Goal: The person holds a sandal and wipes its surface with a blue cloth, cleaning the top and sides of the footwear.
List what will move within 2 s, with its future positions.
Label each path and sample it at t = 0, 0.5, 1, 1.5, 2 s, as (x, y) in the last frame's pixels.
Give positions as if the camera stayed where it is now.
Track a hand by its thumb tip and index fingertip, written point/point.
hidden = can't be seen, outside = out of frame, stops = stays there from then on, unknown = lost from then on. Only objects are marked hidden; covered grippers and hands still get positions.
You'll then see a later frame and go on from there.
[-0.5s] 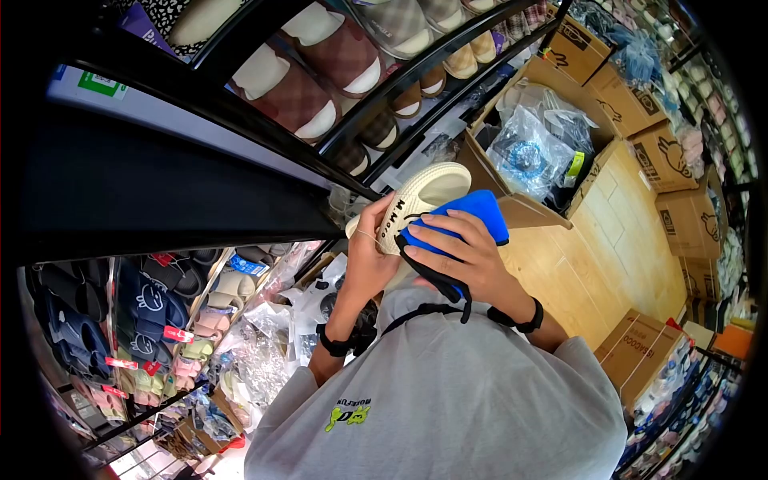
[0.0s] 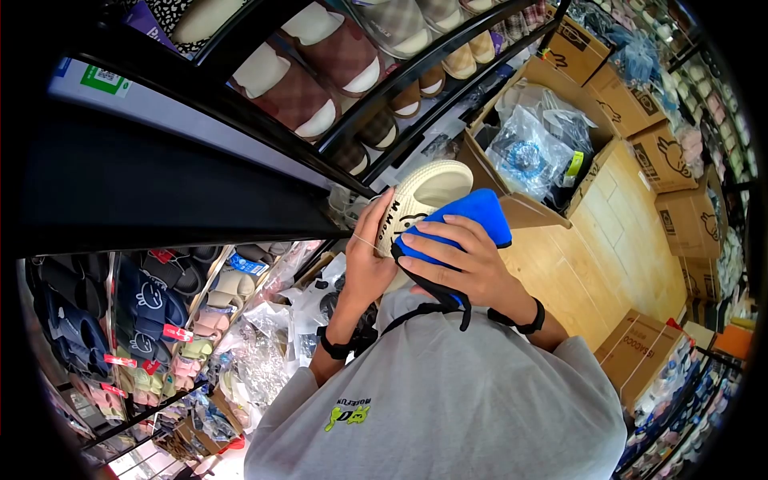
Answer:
left hand: (399, 231)/(387, 184) (390, 242)/(397, 185) (387, 243)/(386, 180) (388, 240)/(358, 181) (386, 238)/(370, 181)

